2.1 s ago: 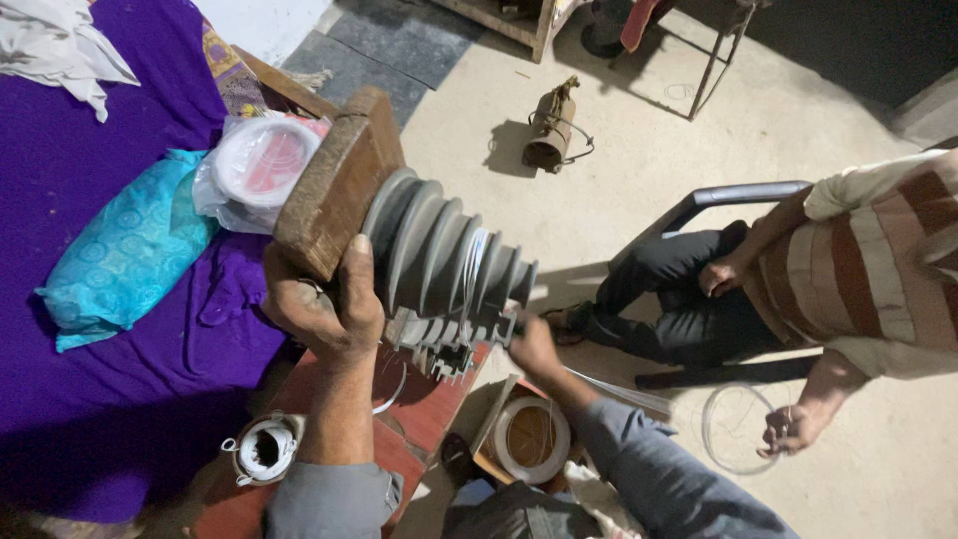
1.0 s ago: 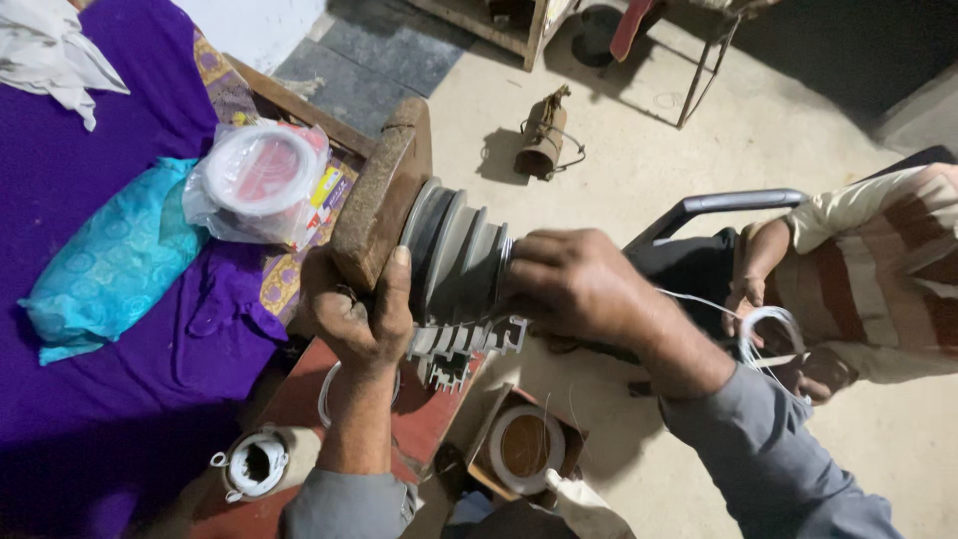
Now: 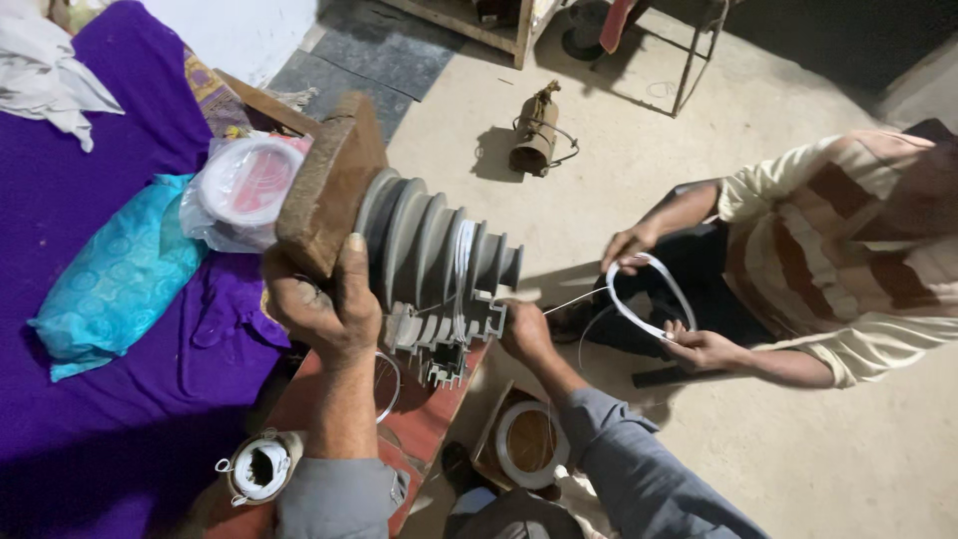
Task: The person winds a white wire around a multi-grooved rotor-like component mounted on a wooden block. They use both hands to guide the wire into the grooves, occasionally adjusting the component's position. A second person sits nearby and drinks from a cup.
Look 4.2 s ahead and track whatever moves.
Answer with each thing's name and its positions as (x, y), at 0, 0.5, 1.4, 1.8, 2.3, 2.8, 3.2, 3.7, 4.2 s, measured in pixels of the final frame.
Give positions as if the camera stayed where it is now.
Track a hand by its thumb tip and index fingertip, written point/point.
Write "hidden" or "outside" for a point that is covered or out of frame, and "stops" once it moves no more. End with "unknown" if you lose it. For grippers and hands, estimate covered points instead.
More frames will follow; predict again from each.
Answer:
grey grooved winding form on wooden block: (401, 249) (401, 248) (382, 266) (408, 258) (417, 264) (401, 273) stops
white winding wire: (463, 264) (460, 260) (441, 264) (464, 253) (487, 267) (465, 270) (465, 263) (454, 265) (456, 266)
left hand: (353, 239)/(315, 246) (351, 239)/(307, 235) (343, 176)/(325, 94) (339, 157)/(381, 109) (378, 167)/(407, 144) (355, 162)/(365, 140) (358, 162)/(371, 145) (331, 161)/(353, 140) (352, 161)/(358, 150)
right hand: (492, 317)/(491, 306) (485, 338)/(479, 350) (479, 320)/(474, 336) (479, 359)/(484, 360) (494, 233)/(513, 212) (480, 335)/(485, 333) (503, 294)/(482, 275) (478, 351)/(479, 352) (480, 197)/(495, 191)

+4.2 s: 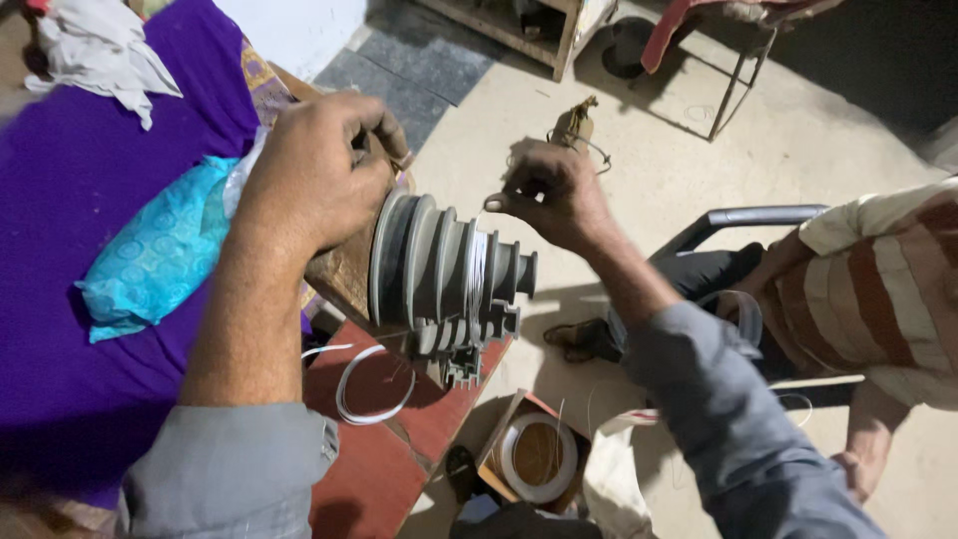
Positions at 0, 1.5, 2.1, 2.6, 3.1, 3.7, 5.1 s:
left hand: (388, 160)/(394, 150) (392, 166)/(394, 154) (373, 157)/(377, 143) (388, 165)/(393, 158) (366, 154)/(374, 142) (365, 159)/(376, 151) (378, 160)/(387, 147)
right hand: (505, 205)/(521, 200) (510, 325)/(490, 314) (485, 379)/(488, 380) (512, 190)/(532, 188) (489, 390)/(479, 380) (486, 350)/(492, 346) (507, 196)/(525, 198)

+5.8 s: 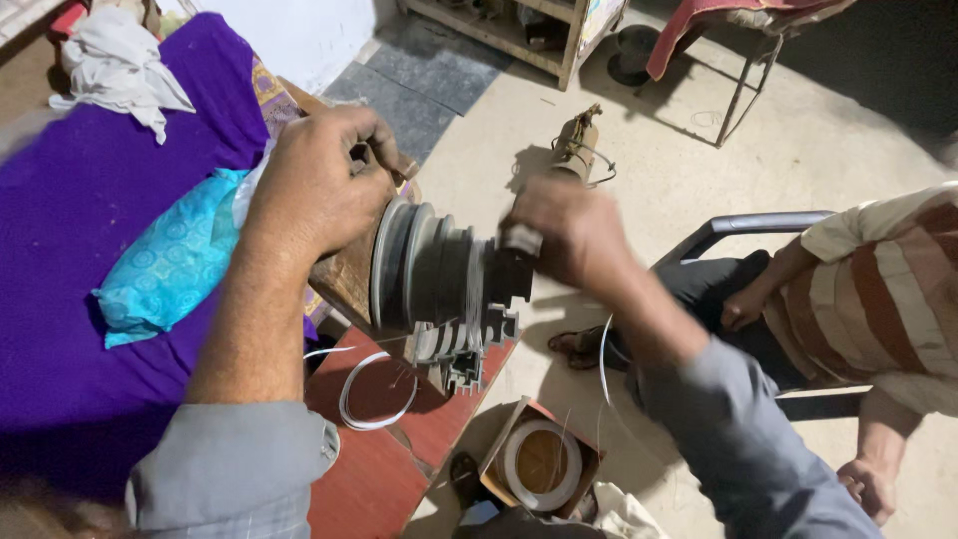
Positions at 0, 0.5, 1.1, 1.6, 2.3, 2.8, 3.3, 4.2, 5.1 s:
left hand: (378, 172)/(389, 163) (364, 165)/(372, 150) (370, 173)/(376, 160) (373, 168)/(381, 155) (379, 170)/(390, 159) (390, 176)/(402, 166) stops
right hand: (513, 231)/(515, 226) (485, 390)/(486, 381) (506, 307)/(514, 302) (524, 273)/(502, 256) (481, 384)/(485, 373) (507, 322)/(505, 307) (528, 274)/(517, 251) (508, 237)/(521, 224) (507, 227)/(526, 219)

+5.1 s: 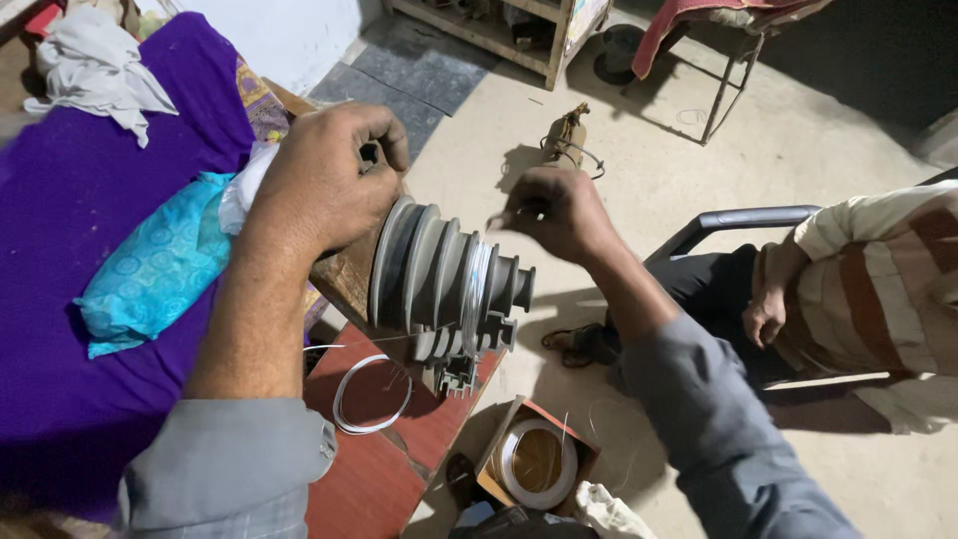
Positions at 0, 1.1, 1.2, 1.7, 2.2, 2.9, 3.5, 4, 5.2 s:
grey grooved winding form on wooden block: (413, 275) (423, 276) (419, 273) (406, 274) (414, 273) (401, 278) (398, 279) (372, 260) (381, 273)
white winding wire: (474, 281) (488, 257) (483, 293) (468, 282) (475, 281) (462, 286) (433, 288) (450, 278) (455, 258)
left hand: (387, 176)/(396, 169) (399, 168)/(409, 157) (395, 167)/(407, 157) (365, 168)/(372, 155) (376, 159)/(389, 148) (364, 177)/(372, 163) (407, 235)/(383, 190) (437, 274)/(438, 246) (460, 275)/(454, 253)
right hand: (499, 226)/(518, 218) (492, 302)/(487, 275) (498, 268)/(503, 251) (489, 319)/(488, 309) (492, 370)/(489, 354) (484, 237)/(489, 233) (467, 277)/(463, 277) (549, 193)/(542, 187) (450, 230)/(453, 217)

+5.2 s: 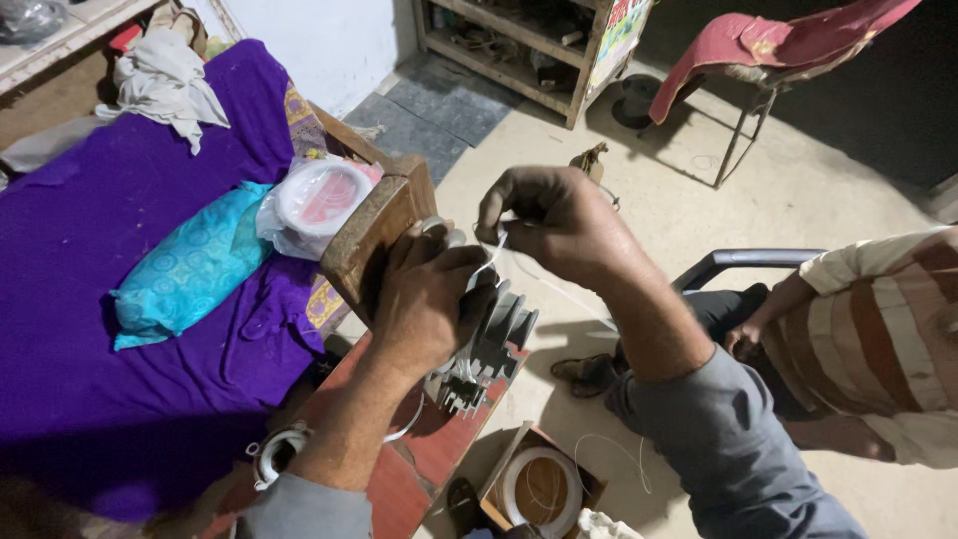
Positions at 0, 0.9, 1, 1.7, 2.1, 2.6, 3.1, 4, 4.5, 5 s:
grey grooved winding form on wooden block: (416, 277) (414, 272) (412, 270) (420, 273) (426, 267) (448, 270) (453, 262) (458, 276) (437, 273) (410, 261)
white winding wire: (488, 266) (496, 265) (496, 258) (507, 282) (517, 281) (516, 272) (535, 289) (543, 307) (520, 288) (489, 274)
left hand: (490, 284)/(485, 263) (482, 285)/(481, 261) (480, 287)/(479, 259) (498, 298)/(496, 282) (501, 291)/(496, 282) (529, 310)/(525, 287) (523, 296)/(515, 286) (527, 309)/(527, 299) (517, 298)/(513, 279) (482, 271)/(479, 262)
right hand: (487, 239)/(491, 228) (540, 266)/(524, 264) (538, 262)/(522, 256) (519, 229)/(514, 214) (580, 264)/(578, 258) (507, 274)/(490, 236) (586, 292)/(576, 273) (552, 214)/(546, 212) (517, 248)/(539, 234) (508, 278)/(505, 269)

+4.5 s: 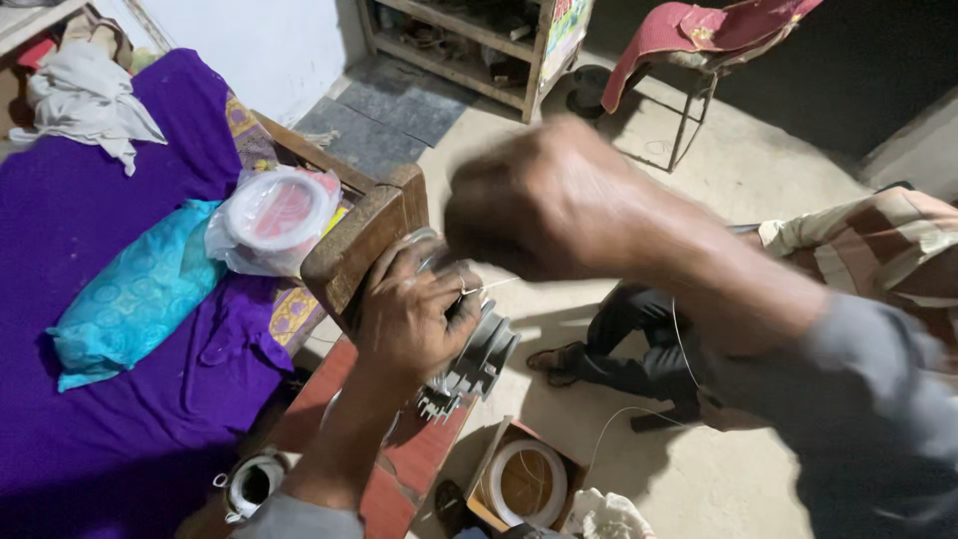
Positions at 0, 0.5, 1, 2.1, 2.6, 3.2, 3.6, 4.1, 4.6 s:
grey grooved winding form on wooden block: (395, 281) (366, 272) (327, 305) (341, 299) (363, 295) (365, 326) (368, 330) (368, 323) (371, 311)
white winding wire: (479, 290) (452, 277) (434, 305) (403, 328) (442, 278) (424, 319) (434, 329) stops
left hand: (480, 300)/(474, 281) (442, 276)/(439, 266) (436, 284)/(414, 259) (378, 233)/(357, 220) (422, 232)/(404, 207) (409, 238)/(379, 164) (421, 251)/(405, 235) (382, 243)/(385, 215) (390, 210)/(381, 183)
right hand: (470, 252)/(491, 235) (472, 279)/(468, 270) (437, 286)/(447, 291) (446, 426)/(445, 418) (450, 332)/(452, 306) (424, 321)/(444, 291) (431, 305)/(442, 279) (451, 285)/(468, 292) (468, 397)/(473, 406)

